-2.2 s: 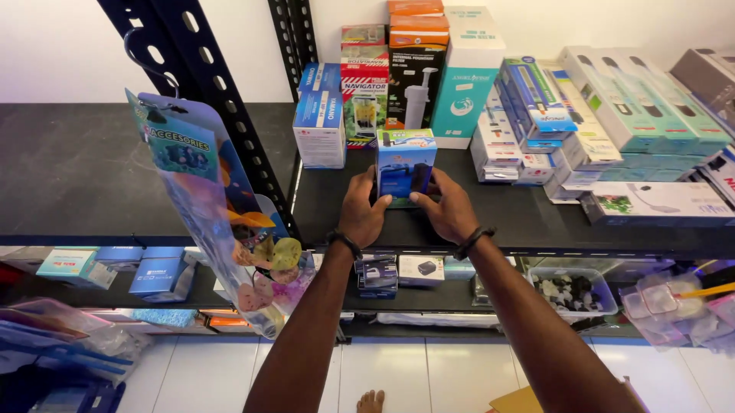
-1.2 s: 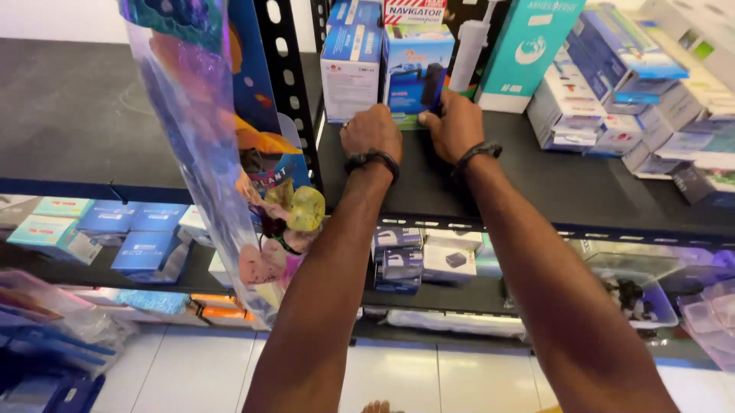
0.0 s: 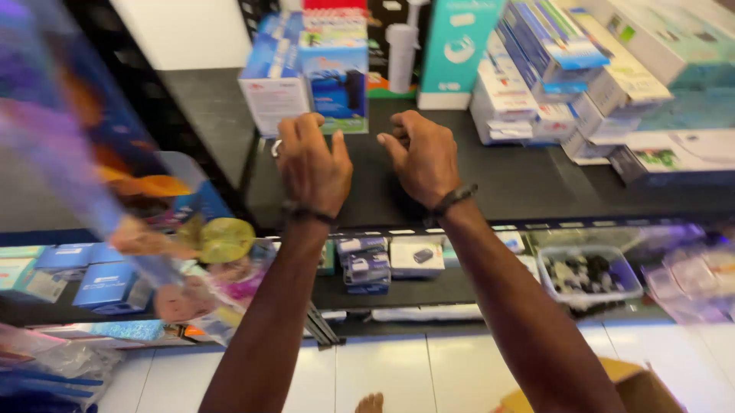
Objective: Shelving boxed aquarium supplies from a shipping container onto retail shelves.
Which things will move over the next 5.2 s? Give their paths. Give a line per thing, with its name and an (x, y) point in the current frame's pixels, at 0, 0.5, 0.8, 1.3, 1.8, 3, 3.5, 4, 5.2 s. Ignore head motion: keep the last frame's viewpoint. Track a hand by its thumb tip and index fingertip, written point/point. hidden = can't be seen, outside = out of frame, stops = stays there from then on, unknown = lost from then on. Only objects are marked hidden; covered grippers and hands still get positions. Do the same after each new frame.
blue aquarium filter box: hidden outside outside outside outside outside (592, 383) (405, 162) (335, 73)
left hand: (340, 142)/(323, 132) outside outside outside outside outside outside/(566, 372) (383, 236)/(356, 181) (308, 127)/(294, 117)
right hand: (386, 140)/(397, 125) outside outside outside outside outside outside/(612, 397) (420, 237)/(424, 194) (329, 132)/(344, 123)

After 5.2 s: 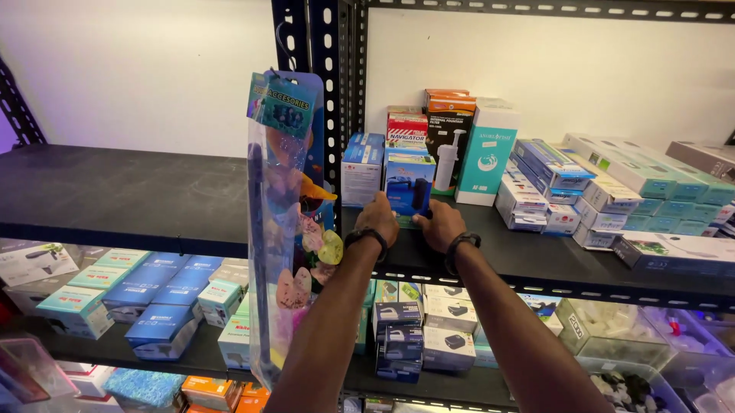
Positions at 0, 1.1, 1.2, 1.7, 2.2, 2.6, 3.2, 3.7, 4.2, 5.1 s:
blue aquarium filter box: (409, 186) (405, 169) stops
blue aquarium filter box: outside outside outside outside outside outside outside outside (513, 306) (409, 212)
left hand: (394, 215)/(384, 207) (510, 395)/(506, 382) outside outside outside outside outside outside (507, 365)/(490, 316) (397, 236)/(385, 222)
right hand: (412, 218)/(421, 215) (609, 359)/(609, 350) outside outside outside outside outside outside (544, 364)/(547, 312) (413, 242)/(421, 214)

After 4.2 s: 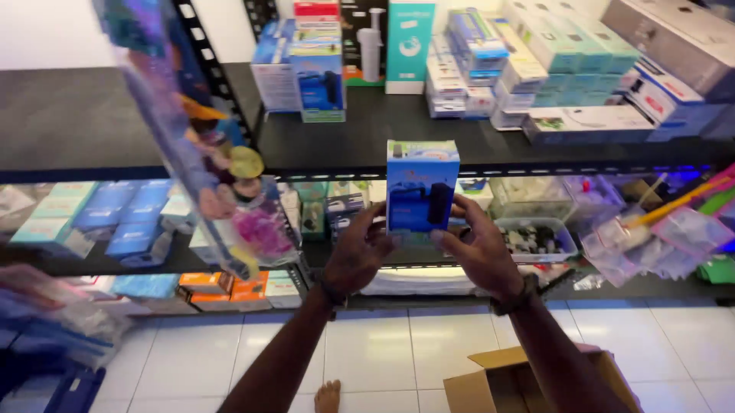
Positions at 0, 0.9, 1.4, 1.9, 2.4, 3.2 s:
blue aquarium filter box: (420, 189) (334, 103) (332, 95) (331, 96) (330, 94) hidden
left hand: (405, 240)/(396, 201) (323, 132)/(312, 117) (316, 128)/(307, 117) (319, 133)/(305, 114) (319, 136)/(305, 119) (430, 300)/(431, 299)
right hand: (433, 236)/(444, 193) (334, 138)/(340, 106) (332, 132)/(343, 112) (329, 131)/(344, 123) (325, 133)/(342, 127) (490, 315)/(491, 310)

